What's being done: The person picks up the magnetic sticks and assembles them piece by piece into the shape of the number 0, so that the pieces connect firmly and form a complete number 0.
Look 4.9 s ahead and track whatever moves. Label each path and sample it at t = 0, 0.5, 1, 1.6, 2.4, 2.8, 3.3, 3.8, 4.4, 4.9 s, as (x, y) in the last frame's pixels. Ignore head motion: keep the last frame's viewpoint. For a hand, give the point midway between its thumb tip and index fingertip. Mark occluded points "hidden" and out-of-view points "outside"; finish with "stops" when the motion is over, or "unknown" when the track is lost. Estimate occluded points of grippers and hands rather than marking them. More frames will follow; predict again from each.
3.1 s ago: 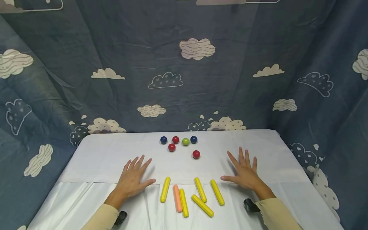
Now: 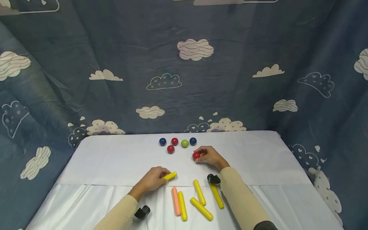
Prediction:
yellow magnetic stick: (168, 177) (179, 161) (182, 158) stops
left hand: (175, 177) (186, 161) (188, 157) (188, 157) (189, 157) (189, 158) (184, 155) (168, 141) (169, 142) (166, 146)

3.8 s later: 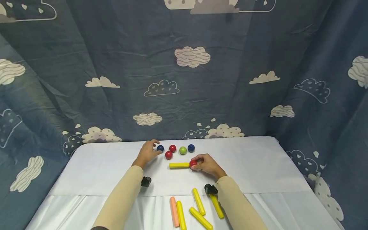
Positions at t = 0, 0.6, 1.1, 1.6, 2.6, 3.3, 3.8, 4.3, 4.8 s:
dark blue magnetic ball: (160, 149) (160, 148) (157, 154) (159, 163) (165, 164) stops
left hand: (166, 147) (167, 148) (163, 153) (166, 162) (172, 164) (169, 170) (178, 193) (182, 200) (181, 201)

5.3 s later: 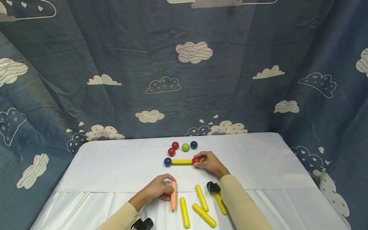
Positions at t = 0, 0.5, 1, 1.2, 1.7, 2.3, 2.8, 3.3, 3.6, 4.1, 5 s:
pink magnetic stick: (174, 195) (168, 181) (165, 176) stops
red magnetic ball: (171, 151) (171, 151) (171, 151) (171, 151) (171, 151) (171, 151) (171, 151) (172, 152) (172, 153) (168, 152) (162, 192)
left hand: (181, 185) (175, 174) (173, 169) (173, 169) (172, 169) (169, 169) (168, 157) (177, 149) (179, 152) (176, 152) (171, 190)

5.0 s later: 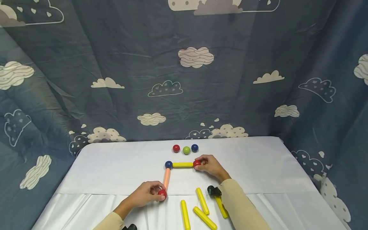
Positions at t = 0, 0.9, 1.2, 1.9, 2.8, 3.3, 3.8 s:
left hand: (172, 192) (174, 192) (174, 191) (173, 190) (183, 195) (193, 206) (192, 208)

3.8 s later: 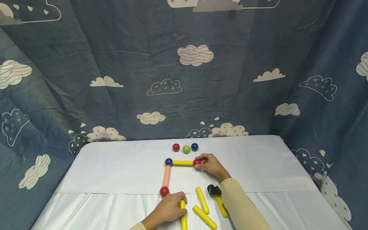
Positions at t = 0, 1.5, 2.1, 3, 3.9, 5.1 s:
yellow magnetic stick: (183, 215) (160, 216) (161, 212) (161, 212) (163, 209) (163, 209)
left hand: (192, 207) (170, 206) (169, 202) (168, 200) (173, 151) (184, 151)

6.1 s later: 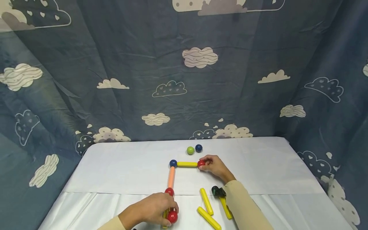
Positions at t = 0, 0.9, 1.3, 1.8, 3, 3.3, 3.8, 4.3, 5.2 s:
red magnetic ball: (172, 217) hidden hidden hidden (166, 229) stops
yellow magnetic stick: (209, 218) (209, 218) (209, 218) (209, 218) (209, 218) (209, 218) (209, 218) (207, 220) (195, 227)
left hand: (180, 217) outside outside outside (176, 229) stops
right hand: (205, 163) (205, 163) (205, 163) (205, 163) (204, 160) (205, 160) (209, 196) (214, 224) (199, 229)

